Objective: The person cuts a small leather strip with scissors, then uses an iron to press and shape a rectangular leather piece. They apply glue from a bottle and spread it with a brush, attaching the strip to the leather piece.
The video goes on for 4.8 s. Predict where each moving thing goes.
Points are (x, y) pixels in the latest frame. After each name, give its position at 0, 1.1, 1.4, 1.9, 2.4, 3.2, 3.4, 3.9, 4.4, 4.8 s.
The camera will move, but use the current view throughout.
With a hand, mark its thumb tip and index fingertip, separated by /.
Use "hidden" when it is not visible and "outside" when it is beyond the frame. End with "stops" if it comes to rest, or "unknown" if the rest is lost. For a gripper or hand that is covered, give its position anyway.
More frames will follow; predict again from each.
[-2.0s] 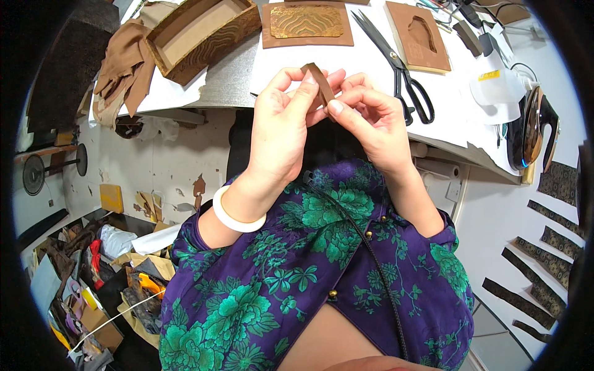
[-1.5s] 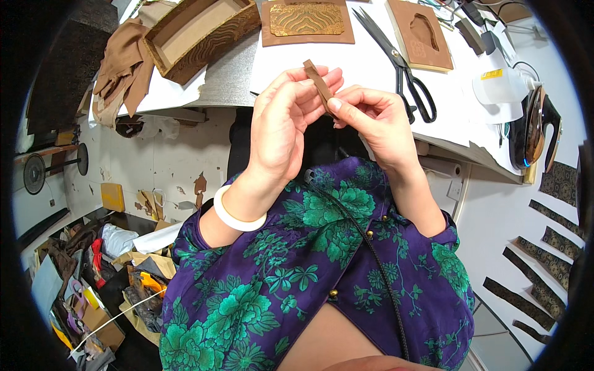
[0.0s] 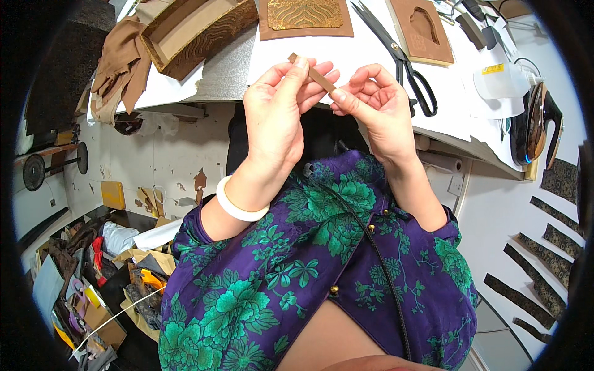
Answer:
thin brown leather strip: (317, 78) (311, 73) (314, 75) (333, 72) (391, 34) (392, 37) (446, 73) (446, 64) (369, 45) (369, 45)
rectangular brown leather panel with gold pattern: (305, 16) (305, 16) (305, 16) (305, 16) (307, 21) (327, 49) (352, 62) (354, 53) (333, 67) (279, 73)
large black scissors: (399, 56) (399, 56) (399, 56) (399, 56) (399, 56) (399, 56) (399, 56) (399, 56) (399, 56) (433, 80)
left hand: (300, 59)/(312, 61) (296, 54)/(304, 61) (300, 57)/(310, 64) (298, 50)/(307, 51) (321, 48)/(321, 5) (341, 92)/(339, 22) (373, 126)/(364, 30) (378, 116)/(369, 28) (347, 125)/(347, 35) (210, 48)/(317, 24)
right hand: (338, 94)/(349, 82) (321, 88)/(320, 86) (327, 93)/(324, 93) (343, 89)/(342, 89) (390, 48)/(387, 47) (394, 56)/(387, 56) (442, 90)/(430, 84) (447, 83)/(433, 77) (390, 56)/(400, 51) (427, 119)/(445, 100)

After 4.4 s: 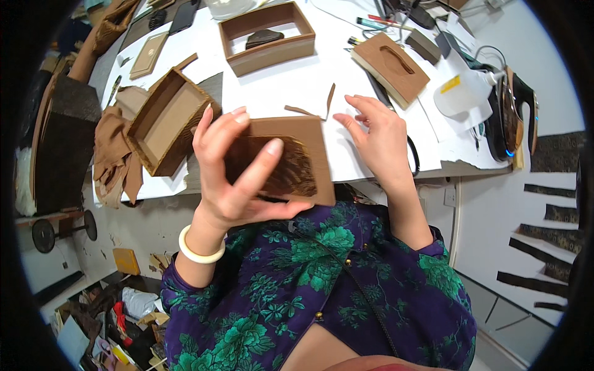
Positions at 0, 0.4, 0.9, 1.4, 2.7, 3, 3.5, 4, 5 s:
rectangular brown leather panel with gold pattern: (281, 162) (241, 176) (246, 213) (241, 234) (235, 242) (238, 240) (242, 191) (226, 178) (223, 154)
large black scissors: (388, 104) (389, 121) (408, 150) (371, 191) (363, 199) (373, 186) (363, 183) (346, 205) (331, 176)
left hand: (305, 205)/(280, 141) (183, 175)/(262, 120) (211, 177)/(233, 145) (213, 191)/(242, 158) (202, 216)/(240, 166) (210, 206)/(239, 159) (240, 195)/(227, 174) (231, 201)/(213, 175) (175, 155)/(187, 139)
right hand: (341, 116)/(351, 105) (392, 159)/(406, 135) (434, 192)/(443, 168) (399, 218)/(408, 180) (396, 224)/(401, 185) (399, 216)/(406, 176) (393, 207)/(407, 173) (385, 217)/(394, 188) (356, 181)/(359, 159)

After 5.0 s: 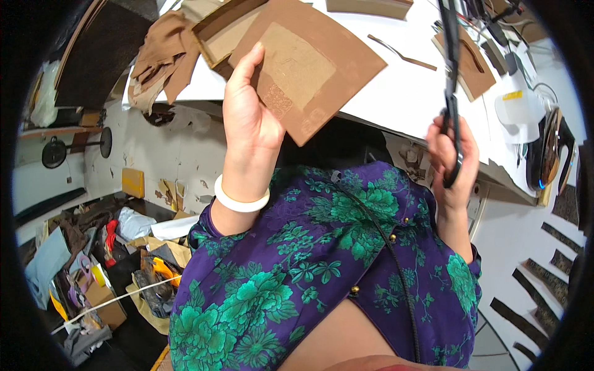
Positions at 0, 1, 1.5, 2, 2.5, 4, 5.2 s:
rectangular brown leather panel with gold pattern: (302, 67) (341, 92) (319, 113) (300, 115) (297, 120) (301, 128) (299, 113)
large black scissors: (451, 93) (420, 42) (443, 82) (441, 137) (436, 138) (440, 141) (443, 148)
left hand: (254, 47)/(267, 41) (253, 172)/(250, 16) (348, 156)/(328, 56) (323, 147)/(315, 66) (319, 152)/(314, 61) (323, 161)/(318, 66) (317, 166)/(306, 54)
right hand: (432, 134)/(434, 118) (401, 86)/(398, 73) (426, 135)/(444, 102) (433, 185)/(454, 149) (430, 182)/(451, 150) (437, 174)/(457, 154) (439, 187)/(457, 156)

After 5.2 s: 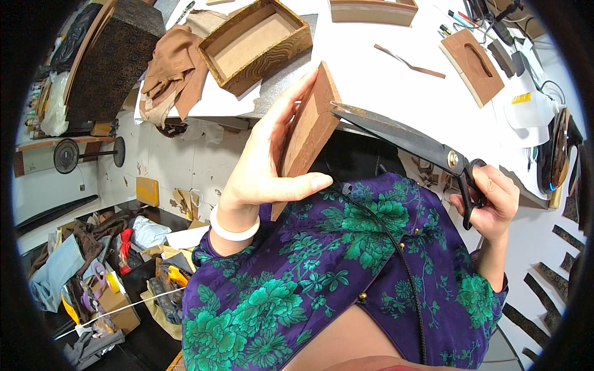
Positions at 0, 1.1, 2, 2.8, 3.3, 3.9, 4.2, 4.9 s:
rectangular brown leather panel with gold pattern: (309, 133) (313, 138) (317, 127) (358, 147) (299, 185) (302, 191) (304, 190) (309, 188)
large black scissors: (453, 160) (455, 163) (472, 144) (439, 82) (455, 165) (448, 174) stops
left hand: (327, 185)/(314, 72) (329, 189)/(322, 76) (337, 190)/(297, 62) (348, 198)/(342, 80) (303, 226)/(317, 112) (303, 229)/(321, 123) unknown
right hand: (449, 199)/(467, 168) (448, 197)/(468, 168) (451, 193)/(472, 154) (403, 173)/(417, 128) (446, 204)/(461, 162) (447, 206)/(463, 167) (452, 201)/(468, 166) (457, 206)/(470, 168)

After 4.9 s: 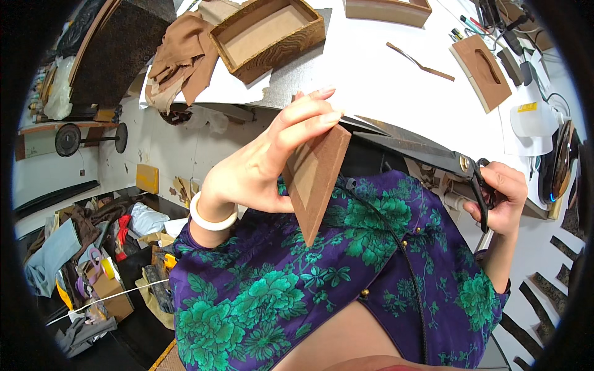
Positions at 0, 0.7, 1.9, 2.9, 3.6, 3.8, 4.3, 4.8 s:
rectangular brown leather panel with gold pattern: (316, 178) (349, 146) (348, 88) (344, 100) (346, 108) (342, 107) (339, 118) (329, 121)
large black scissors: (463, 163) (501, 92) (461, 70) stops
black and copper clothes iron: (557, 161) (557, 161) hidden (518, 139) (518, 130) (517, 124) (503, 103) (438, 113)
left hand: (315, 200)/(337, 120) (343, 210)/(353, 72) (380, 91)/(377, 86) (392, 120)/(397, 105) (394, 128)/(396, 113) (387, 122)/(392, 111) (373, 91)/(362, 95) (364, 77)/(355, 83)
right hand: (460, 207)/(475, 170) (466, 120)/(475, 104) unknown

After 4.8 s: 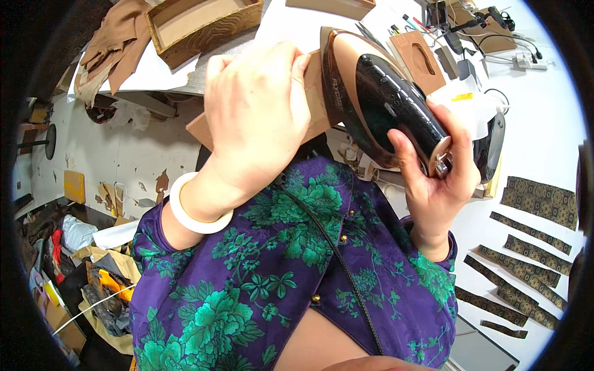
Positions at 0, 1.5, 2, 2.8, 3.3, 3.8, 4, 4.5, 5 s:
rectangular brown leather panel with gold pattern: (265, 107) (326, 114) (322, 140) (292, 83) (307, 92) (277, 78) (282, 81) (313, 77) (305, 83)
black and copper clothes iron: (381, 100) (455, 124) (461, 139) (470, 135) (463, 131) (459, 122) (453, 118) (455, 119) (451, 112)
left hand: (307, 61)/(296, 67) (323, 106)/(312, 59) (312, 152)/(340, 120) (328, 162)/(351, 137) (323, 129)/(343, 111) (303, 127)/(319, 80) (297, 105)/(314, 51) (343, 94)/(349, 81) (340, 102)/(335, 96)
right hand: (390, 132)/(431, 100) (505, 181)/(487, 138) (508, 197)/(491, 134) (501, 226)/(499, 170) (503, 204)/(494, 152) (506, 189)/(487, 151) (503, 181)/(487, 146) (501, 186)/(493, 141) (493, 181)/(487, 131)

